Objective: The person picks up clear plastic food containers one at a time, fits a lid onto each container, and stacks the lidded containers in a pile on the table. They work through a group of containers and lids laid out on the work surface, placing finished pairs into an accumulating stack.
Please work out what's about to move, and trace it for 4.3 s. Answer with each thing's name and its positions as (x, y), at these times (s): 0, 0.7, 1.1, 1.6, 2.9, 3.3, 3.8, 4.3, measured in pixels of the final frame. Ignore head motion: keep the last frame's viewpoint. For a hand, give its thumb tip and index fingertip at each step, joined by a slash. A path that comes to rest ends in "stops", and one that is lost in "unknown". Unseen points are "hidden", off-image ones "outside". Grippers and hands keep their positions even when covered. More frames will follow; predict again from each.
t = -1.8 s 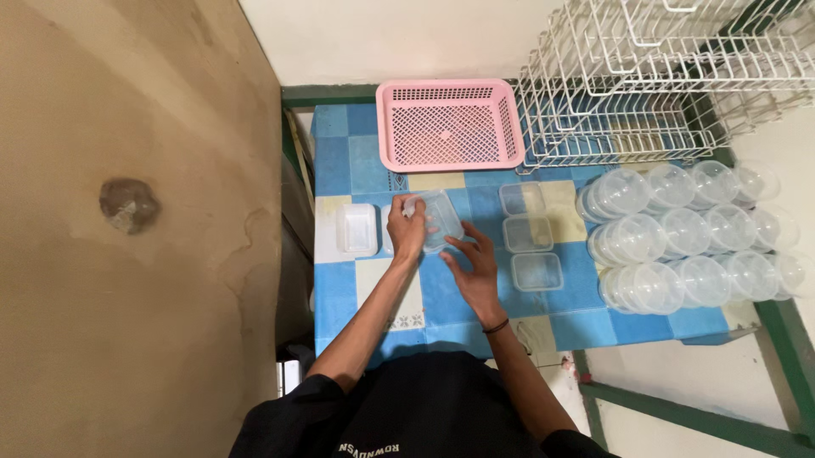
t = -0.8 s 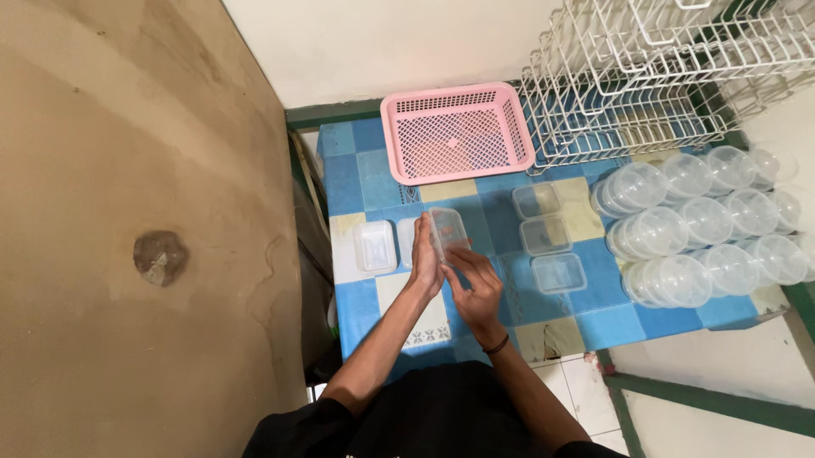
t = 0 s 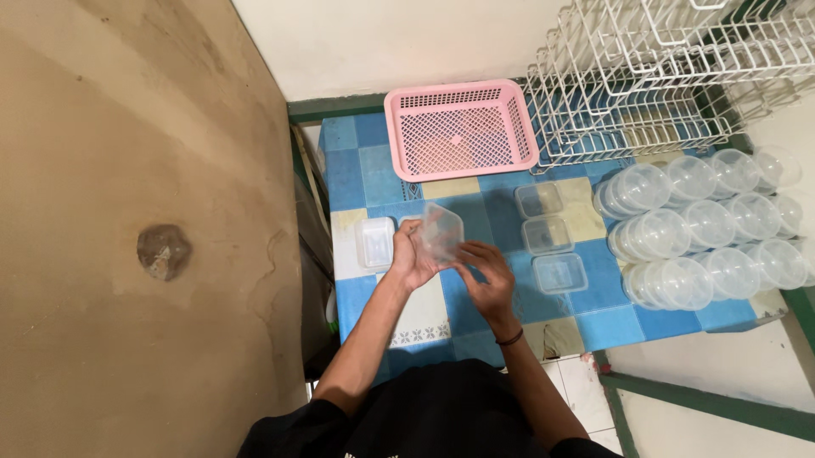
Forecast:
clear rectangular plastic container: (437, 238) (435, 244) (438, 253) (429, 253) (424, 240) (432, 240) stops
clear rectangular plastic lid: (443, 233) (441, 237) (465, 238) (435, 247) (432, 235) (448, 232) stops
left hand: (417, 221)/(445, 213) (424, 230)/(434, 207) (427, 235)/(439, 216) (410, 233)/(437, 221) (401, 218)/(418, 209) (404, 218)/(423, 213) (413, 211)/(442, 216) (424, 223)/(428, 204)
right hand: (452, 263)/(458, 251) (457, 260)/(458, 250) (492, 245)/(492, 240) (457, 271)/(458, 249) (443, 268)/(448, 259) (469, 256)/(468, 249) (463, 266)/(466, 256) (463, 266)/(465, 257)

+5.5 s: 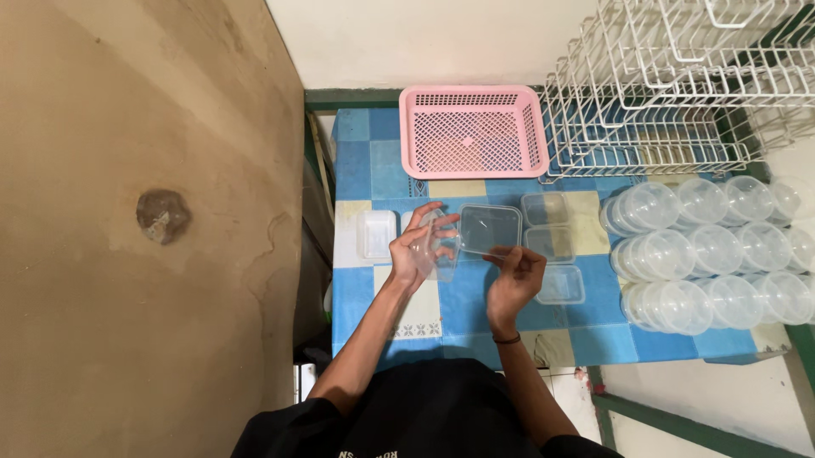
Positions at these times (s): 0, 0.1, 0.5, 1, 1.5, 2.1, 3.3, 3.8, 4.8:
clear rectangular plastic container: (434, 246) (432, 250) (429, 271) (389, 257) (371, 238) (372, 236) (377, 227) stops
clear rectangular plastic lid: (490, 230) (489, 229) (476, 242) (441, 232) (422, 227) stops
left hand: (424, 226)/(440, 204) (422, 227)/(443, 207) (424, 244)/(452, 229) (368, 235)/(389, 211) (344, 225)/(367, 196) (345, 222)/(366, 194) (353, 219)/(355, 199) (389, 245)/(352, 216) (393, 250)/(350, 229)
right hand: (516, 250)/(515, 249) (518, 245)/(517, 243) (504, 230)/(502, 225) (449, 231)/(460, 215) (428, 221)/(440, 208) (415, 227)/(426, 213) (391, 233)/(394, 212) (410, 243)/(424, 214) (401, 251)/(425, 220)

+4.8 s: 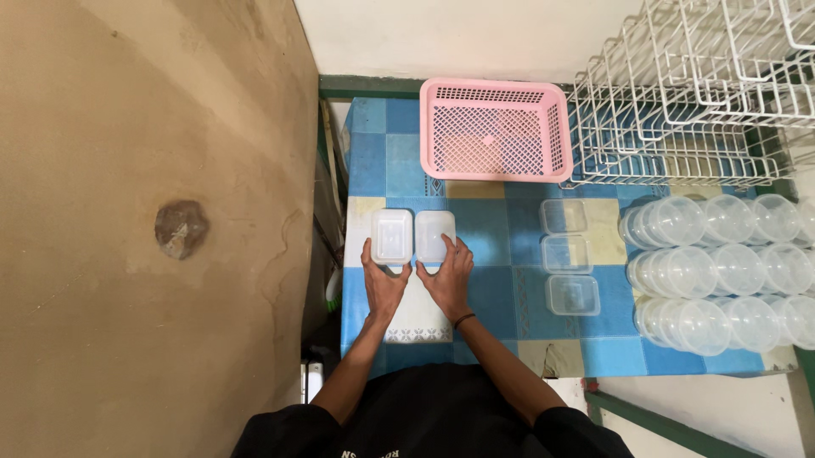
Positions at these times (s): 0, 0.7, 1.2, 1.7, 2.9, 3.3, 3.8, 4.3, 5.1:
clear rectangular plastic container: (572, 295) (572, 295) (572, 295) (572, 295) (555, 301) (530, 300) (526, 302) (549, 300) (569, 296)
clear rectangular plastic lid: (573, 295) (573, 295) (573, 295) (573, 295) (558, 298) (535, 299) (531, 302) (555, 297) (578, 291)
left hand: (408, 263)/(366, 239) (410, 267)/(361, 243) (406, 268)/(359, 242) (407, 285)/(376, 271) (537, 298)/(542, 273) (509, 275)/(532, 276) (508, 275)/(539, 288) (537, 275)/(566, 279) (565, 280)/(578, 261)
right hand: (417, 265)/(445, 236) (417, 272)/(453, 241) (438, 298)/(469, 271) (478, 329)/(490, 310) (570, 343)/(597, 333) (532, 344)/(544, 341) (532, 355)/(539, 344) (567, 348)/(583, 339) (602, 345)/(610, 337)

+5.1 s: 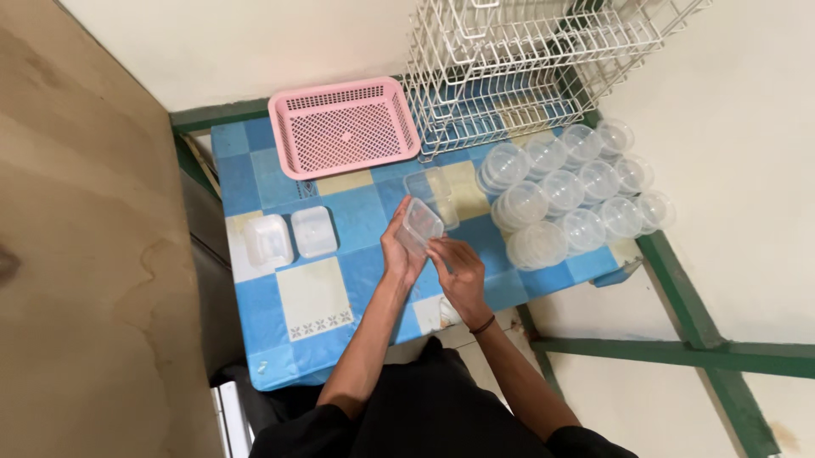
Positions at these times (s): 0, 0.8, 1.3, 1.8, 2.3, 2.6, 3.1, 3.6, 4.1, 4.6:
clear rectangular plastic container: (418, 228) (389, 226) (382, 219) (372, 217) (370, 221) (371, 230) (362, 227) (368, 219) stops
clear rectangular plastic lid: (424, 221) (396, 216) (389, 214) (378, 212) (378, 214) (389, 216) (369, 223) (373, 213) stops
left hand: (399, 211)/(411, 195) (378, 206)/(390, 194) (355, 189)/(397, 195) (358, 195)/(364, 180) (353, 201)/(359, 183) (352, 207)/(363, 188) (332, 191)/(375, 195) (344, 191)/(386, 200) (355, 190)/(392, 205) (354, 190)/(393, 206)
right hand: (430, 250)/(431, 240) (408, 229)/(409, 222) (403, 239)/(406, 228) (388, 242)/(391, 230) (395, 237)/(397, 231) (408, 235)/(411, 227) (387, 250)/(390, 239) (384, 249)/(386, 238) (393, 249)/(394, 243) (383, 254)/(390, 239)

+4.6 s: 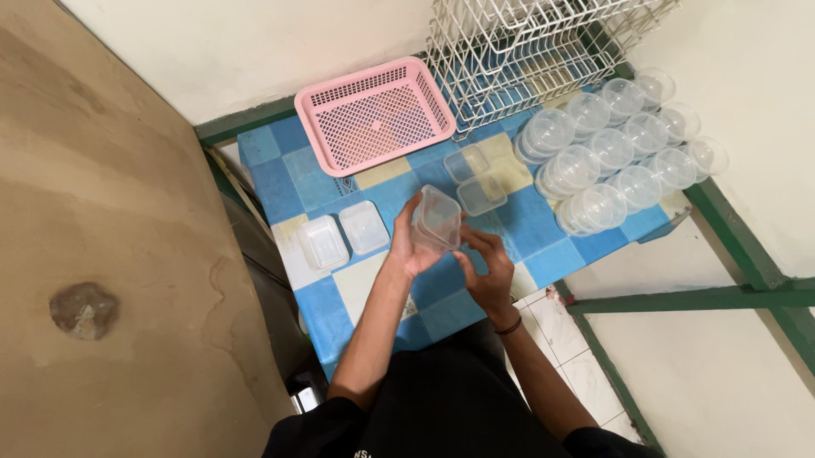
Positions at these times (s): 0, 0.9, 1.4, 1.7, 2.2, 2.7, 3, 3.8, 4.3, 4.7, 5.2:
clear rectangular plastic container: (434, 223) (444, 232) (451, 236) (453, 239) (436, 239) (435, 236) (440, 247) (433, 247) (404, 247) (344, 246) (300, 251)
clear rectangular plastic lid: (441, 216) (453, 223) (459, 222) (464, 223) (445, 230) (447, 229) (455, 233) (460, 223) (457, 216) (413, 228) (365, 222)
left hand: (415, 192)/(454, 201) (435, 213)/(447, 202) (437, 215)/(453, 208) (441, 211)/(465, 215) (414, 206)/(452, 213) (417, 201)/(451, 208) (419, 208)/(447, 219) (413, 212)/(444, 222) (374, 217)/(414, 221) (301, 240)/(342, 225) (257, 260)/(294, 231)
right hand: (457, 252)/(464, 236) (472, 235)/(472, 230) (479, 234)/(476, 228) (477, 235)/(478, 229) (455, 270)/(464, 244) (460, 259)/(463, 242) (480, 248)/(476, 243) (478, 242)/(488, 225) (473, 237)/(487, 221) (426, 243)/(437, 230) (385, 228)/(392, 222)

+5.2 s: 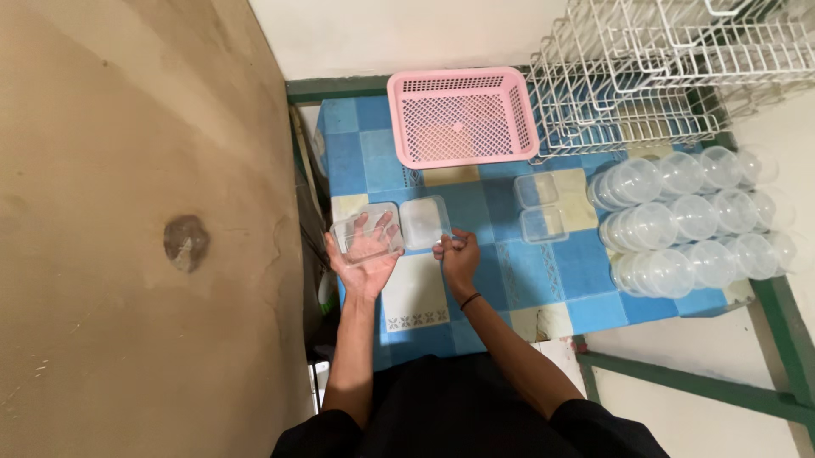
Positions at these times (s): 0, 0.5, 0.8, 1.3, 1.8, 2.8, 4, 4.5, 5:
clear rectangular plastic container: (367, 237) (363, 234) (362, 234) (363, 234) (360, 229) (380, 227) stops
left hand: (325, 234)/(366, 215) (320, 233)/(360, 215) (320, 231)/(361, 214) (320, 231)/(360, 213) (324, 228)/(353, 207) (359, 228)/(356, 223) (404, 250)/(375, 228) (400, 249)/(365, 229) (396, 250)/(355, 235)
right hand: (444, 235)/(451, 231) (435, 237)/(445, 234) (431, 236)/(445, 229) (400, 249)/(419, 212) (404, 251)/(423, 208) (392, 226)/(399, 207) (406, 248)/(426, 220) (409, 250)/(427, 221) (412, 254)/(427, 221)

